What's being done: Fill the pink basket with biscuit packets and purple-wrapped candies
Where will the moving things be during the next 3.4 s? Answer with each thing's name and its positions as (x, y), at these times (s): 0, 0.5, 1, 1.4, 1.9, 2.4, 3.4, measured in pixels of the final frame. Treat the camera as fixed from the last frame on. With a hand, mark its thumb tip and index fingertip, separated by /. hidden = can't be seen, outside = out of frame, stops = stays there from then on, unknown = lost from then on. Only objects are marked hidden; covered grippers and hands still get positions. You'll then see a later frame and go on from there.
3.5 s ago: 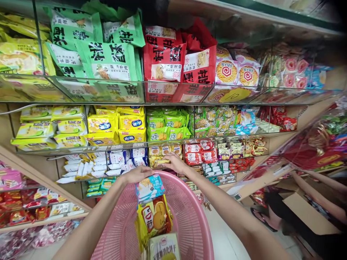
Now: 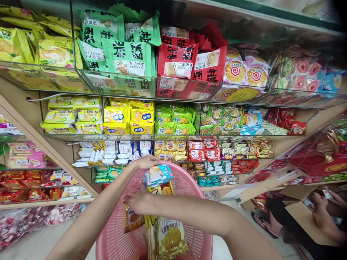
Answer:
pink plastic basket: (156, 222) (155, 211) (155, 208) (153, 214) (152, 210) stops
small yellow cookie packet: (133, 217) (135, 213) (133, 214) (133, 220) (131, 218) (133, 215) (131, 207)

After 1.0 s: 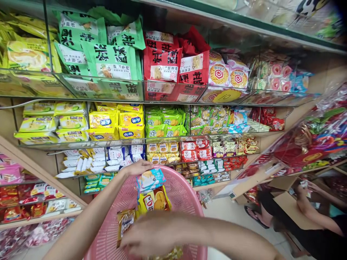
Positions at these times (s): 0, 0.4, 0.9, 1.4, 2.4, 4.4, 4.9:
pink plastic basket: (149, 215) (147, 222) (146, 217) (148, 220) (148, 218) (147, 220) (142, 223)
small yellow cookie packet: (126, 224) (126, 231) (123, 229) (125, 226) (124, 217) hidden hidden
small yellow cookie packet: hidden (173, 158) (173, 157) (175, 157) hidden (121, 224) (120, 239)
left hand: (156, 168)/(153, 173) (154, 169)/(151, 174) (152, 167)/(148, 173) (155, 167)/(150, 172) (153, 167)/(152, 172) (150, 169)/(147, 174) (146, 168)/(143, 175)
right hand: (142, 232)/(137, 236) (175, 160)/(172, 159) (173, 160)/(171, 159) (176, 158)/(176, 157) unknown

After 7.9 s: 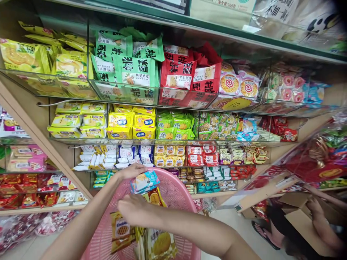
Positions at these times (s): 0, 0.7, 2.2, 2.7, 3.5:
pink plastic basket: (145, 222) (148, 212) (150, 204) (149, 204) (149, 209)
small yellow cookie packet: hidden (121, 225) (125, 214) (123, 214) (123, 220)

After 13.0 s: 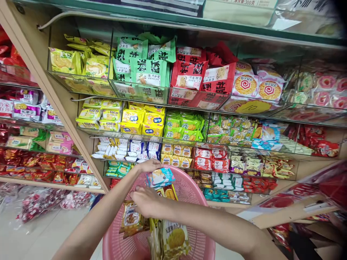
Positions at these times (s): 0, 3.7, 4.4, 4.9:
pink plastic basket: (159, 222) (159, 205) (156, 205) (155, 206)
small yellow cookie packet: (132, 215) (137, 199) (132, 204) (131, 206)
right hand: (139, 210)/(134, 201) (132, 241)/(136, 237) unknown

